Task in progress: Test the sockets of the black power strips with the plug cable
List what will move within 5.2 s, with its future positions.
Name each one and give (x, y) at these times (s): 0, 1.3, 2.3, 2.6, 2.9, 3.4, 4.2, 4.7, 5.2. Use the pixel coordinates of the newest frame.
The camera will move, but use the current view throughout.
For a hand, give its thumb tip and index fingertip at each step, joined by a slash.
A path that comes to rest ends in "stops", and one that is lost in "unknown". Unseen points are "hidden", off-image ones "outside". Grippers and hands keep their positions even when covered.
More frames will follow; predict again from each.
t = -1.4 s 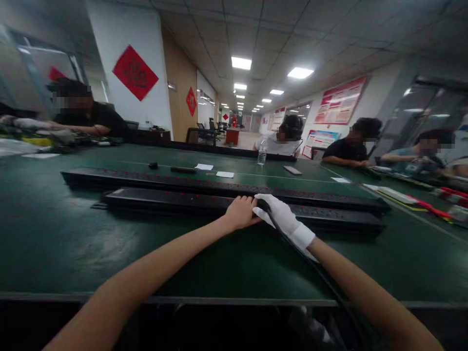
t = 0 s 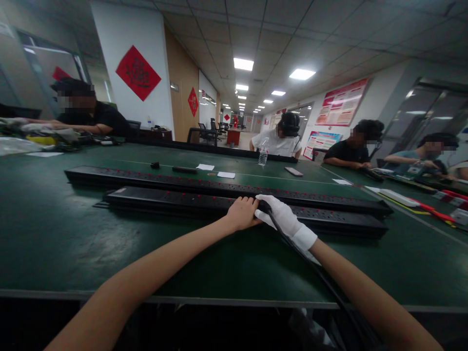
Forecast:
left hand: (263, 219)/(258, 202) (265, 216)/(259, 201) (269, 231)/(257, 205) (270, 231)/(257, 204) (270, 232)/(257, 204) (270, 230)/(257, 204) (262, 225)/(258, 202) (262, 215)/(258, 203) (264, 218)/(259, 203)
right hand: (259, 212)/(257, 197) (259, 223)/(258, 196) (257, 220)/(258, 196) (258, 219)/(258, 196) (258, 220)/(258, 197) (258, 219)/(258, 196) (259, 219)/(258, 196) (260, 212)/(258, 197) (260, 214)/(258, 197)

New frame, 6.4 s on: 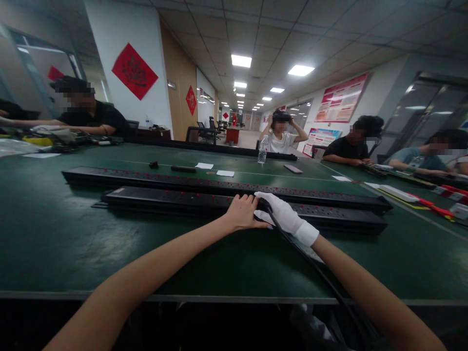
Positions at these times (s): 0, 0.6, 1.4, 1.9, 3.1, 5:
black plug cable: (310, 260) (309, 260) (311, 261) (310, 260) (312, 254) (314, 249)
left hand: (270, 226)/(257, 201) (269, 226)/(257, 201) (270, 225)/(257, 200) (269, 224)/(257, 201) (266, 219)/(256, 202) (241, 215)/(239, 203)
right hand: (259, 212)/(257, 194) (259, 212)/(257, 194) (259, 212)/(257, 195) (258, 215)/(257, 194) (261, 202)/(260, 190) (253, 195)/(251, 187)

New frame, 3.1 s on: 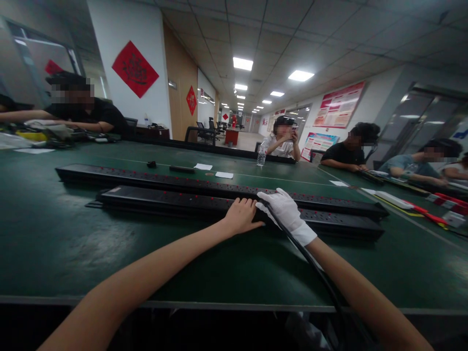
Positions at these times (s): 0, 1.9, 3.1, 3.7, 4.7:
black plug cable: (312, 260) (314, 255) (286, 261) (289, 264) (293, 261)
left hand: (265, 223)/(256, 206) (240, 218)/(238, 206) (240, 218)/(239, 206) (241, 218)/(238, 198) (240, 218)/(239, 199)
right hand: (261, 206)/(260, 194) (253, 199)/(251, 191) (246, 205)/(242, 194) (243, 204)/(242, 195) (244, 204)/(245, 198)

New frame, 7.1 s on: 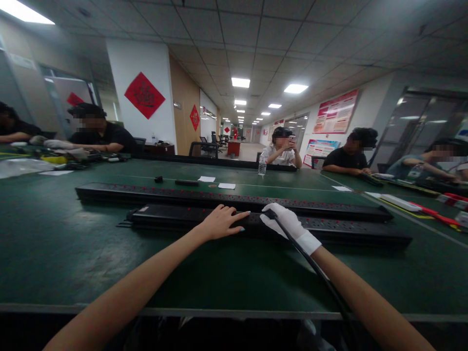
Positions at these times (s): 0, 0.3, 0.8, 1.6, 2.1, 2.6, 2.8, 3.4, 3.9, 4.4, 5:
black plug cable: (314, 266) (316, 268) (316, 268) (316, 267) (314, 267) (337, 242) (312, 248) (292, 256) (293, 260) (286, 264) (283, 266)
right hand: (265, 215)/(265, 210) (265, 216)/(265, 210) (265, 216)/(265, 210) (269, 217)/(264, 205) (268, 217)/(265, 203) (269, 196)/(265, 192) (255, 207)/(252, 202) (251, 207)/(249, 199) (251, 211)/(248, 201) (254, 216)/(249, 202) (253, 218)/(247, 204)

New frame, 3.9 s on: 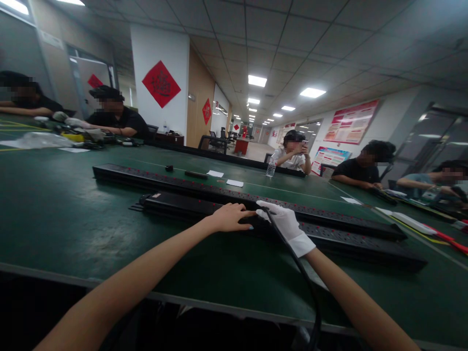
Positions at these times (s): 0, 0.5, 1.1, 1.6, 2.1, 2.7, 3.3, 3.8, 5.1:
black plug cable: (301, 267) (294, 270) (291, 272) (295, 276) stops

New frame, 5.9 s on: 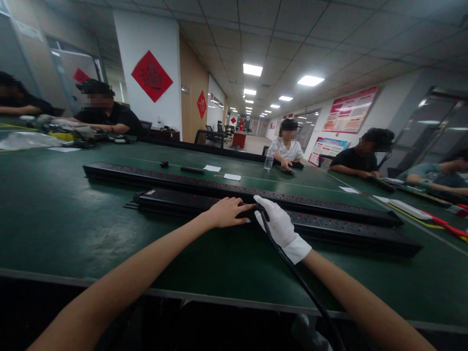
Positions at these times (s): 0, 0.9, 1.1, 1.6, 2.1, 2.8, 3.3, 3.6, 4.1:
left hand: (249, 221)/(255, 205) (248, 220)/(249, 198) (247, 219)/(246, 198) (247, 220)/(245, 198) stops

